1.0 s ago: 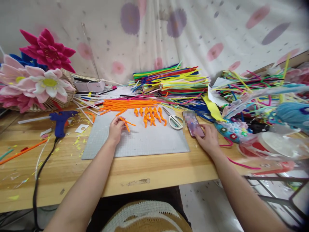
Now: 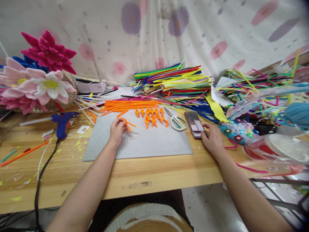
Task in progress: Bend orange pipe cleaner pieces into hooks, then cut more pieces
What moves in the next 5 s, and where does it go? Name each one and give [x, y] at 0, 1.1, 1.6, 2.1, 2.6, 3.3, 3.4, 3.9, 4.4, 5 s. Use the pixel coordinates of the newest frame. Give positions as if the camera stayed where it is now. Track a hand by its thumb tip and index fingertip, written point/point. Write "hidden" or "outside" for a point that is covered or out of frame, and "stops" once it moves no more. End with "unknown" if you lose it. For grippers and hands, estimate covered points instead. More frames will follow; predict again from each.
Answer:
bunch of short orange pipe cleaner pieces: [127, 124] [127, 124] [130, 125] [132, 125] [135, 125] [124, 123] [118, 123] [110, 121] stops
twisted orange pipe cleaner shape: [166, 121] [166, 121] [166, 121] [166, 121] [166, 121] [166, 121] [166, 121] [159, 117] [166, 116] [162, 115]
left hand: [126, 123]/[125, 121] [124, 123]/[125, 121] [129, 123]/[129, 122] [132, 123]/[130, 120] [132, 124]/[131, 121] [121, 118]/[122, 117] [116, 117]/[117, 115] [111, 117]/[110, 114] stops
right hand: [202, 132]/[202, 125] [202, 132]/[196, 126] [167, 121]/[165, 117] [134, 125]/[136, 127] [136, 122]/[138, 124] [132, 129]/[132, 132] [131, 130]/[131, 133] [158, 116]/[157, 116] [165, 119]/[163, 114] [160, 119]/[158, 115]

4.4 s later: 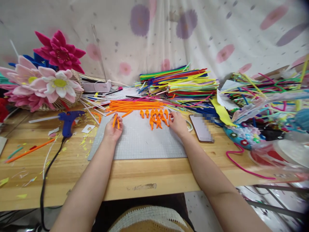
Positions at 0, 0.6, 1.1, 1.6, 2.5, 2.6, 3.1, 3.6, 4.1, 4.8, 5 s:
bunch of short orange pipe cleaner pieces: [116, 121] [116, 122] [116, 121] [116, 121] [120, 120] [120, 120] [119, 120] [119, 121] [119, 121] [127, 122] [122, 120]
left hand: [117, 117]/[117, 114] [117, 117]/[117, 114] [117, 117]/[117, 114] [117, 116]/[117, 114] [119, 118]/[117, 115] [119, 119]/[117, 115] [119, 118]/[118, 115] [119, 117]/[118, 115] [119, 118]/[117, 116] [124, 119]/[122, 116] [120, 118]/[118, 115]
right hand: [170, 120]/[168, 116] [164, 121]/[163, 116] [156, 125]/[154, 122] [202, 128]/[196, 121] [209, 125]/[203, 118] [209, 124]/[203, 117] [205, 123]/[200, 116] [206, 125]/[201, 118] [214, 132]/[209, 126] [175, 120]/[169, 117] [138, 118]/[134, 117]

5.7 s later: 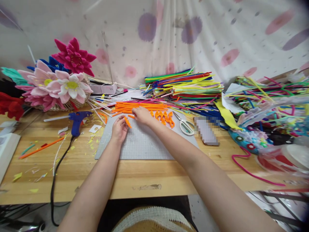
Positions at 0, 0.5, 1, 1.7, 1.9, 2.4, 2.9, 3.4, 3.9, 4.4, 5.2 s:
bunch of short orange pipe cleaner pieces: [127, 122] [129, 124] [131, 124] [139, 129] [138, 130] [137, 125] [137, 125] [141, 126] [145, 126] [148, 124] [143, 124]
single short orange pipe cleaner piece: [131, 116] [131, 117] [136, 118] [143, 123] [143, 123] [143, 123] hidden hidden hidden hidden hidden
left hand: [126, 119]/[124, 116] [127, 119]/[125, 117] [129, 119]/[127, 117] [138, 125]/[137, 121] [139, 125]/[138, 121] [137, 120]/[137, 119] [139, 119]/[142, 116] [144, 127]/[146, 124] [145, 128]/[147, 126] [144, 126]/[147, 129] [143, 125]/[144, 126]
right hand: [136, 114]/[133, 114] [132, 118]/[130, 117] [138, 122]/[135, 119] [143, 125]/[142, 124] [144, 126]/[143, 124] [142, 124]/[137, 124] [142, 127]/[135, 122] [144, 125]/[144, 122] [145, 121]/[146, 124] [155, 113]/[156, 118] [146, 119]/[144, 118]

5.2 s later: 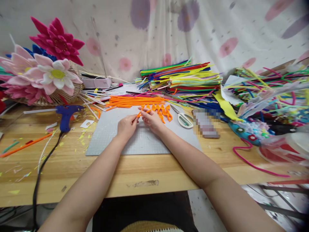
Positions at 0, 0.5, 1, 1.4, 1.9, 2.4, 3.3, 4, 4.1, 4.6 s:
bunch of short orange pipe cleaner pieces: [138, 117] [139, 118] [141, 118] [169, 99] [153, 110] [148, 116] [143, 121] [143, 119] [142, 122] [141, 116]
left hand: [138, 118]/[140, 119] [140, 119]/[140, 118] [141, 118]/[140, 121] [136, 119]/[135, 122] [134, 119]/[137, 115] [129, 114]/[128, 115] [138, 119]/[141, 119] [141, 121]/[140, 121] [141, 120]/[137, 113] [139, 119]/[143, 121]
right hand: [141, 110]/[139, 111] [141, 110]/[139, 113] [142, 110]/[142, 114] [161, 97]/[160, 103] [152, 103]/[151, 107] [145, 112]/[147, 114] [140, 118]/[142, 121] [139, 115]/[142, 118] [138, 115]/[141, 119] [142, 110]/[144, 112]

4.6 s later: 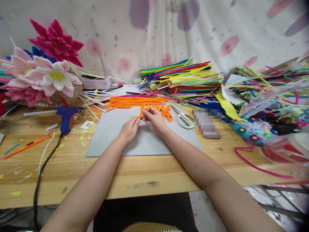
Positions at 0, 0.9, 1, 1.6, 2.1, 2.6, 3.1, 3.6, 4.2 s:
bunch of short orange pipe cleaner pieces: [141, 117] [145, 117] [144, 117] [141, 121] [135, 123] [134, 127] [138, 119] [131, 123] [132, 126]
left hand: [139, 120]/[143, 122] [142, 122]/[145, 127] [142, 121]/[144, 123] [143, 120]/[142, 123] [139, 117]/[137, 120] [138, 122]/[139, 123] [138, 122]/[137, 124] [136, 119]/[137, 120] [136, 122]/[138, 122]
right hand: [142, 110]/[144, 113] [149, 107]/[150, 111] [148, 106]/[148, 111] [144, 109]/[143, 114] [140, 114]/[140, 115] [138, 119]/[139, 120] [138, 118]/[140, 122] [141, 112]/[145, 105] [137, 118]/[139, 119]

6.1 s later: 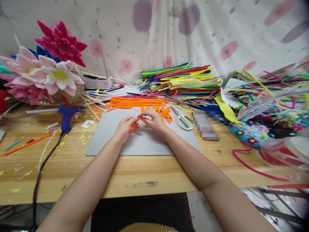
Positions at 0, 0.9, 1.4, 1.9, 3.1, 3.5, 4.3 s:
bunch of short orange pipe cleaner pieces: [136, 123] [140, 118] [141, 119] [139, 119] [142, 124] stops
left hand: [138, 118]/[138, 120] [140, 123]/[140, 124] [141, 121]/[141, 122] [143, 117]/[140, 119] [136, 114]/[139, 111] [140, 118]/[142, 118] [139, 115]/[142, 112]
right hand: [140, 117]/[138, 118] [141, 119]/[142, 121] [141, 118]/[143, 120] [140, 114]/[142, 118] [142, 121]/[143, 121] [143, 116]/[144, 118] [139, 115]/[140, 119]

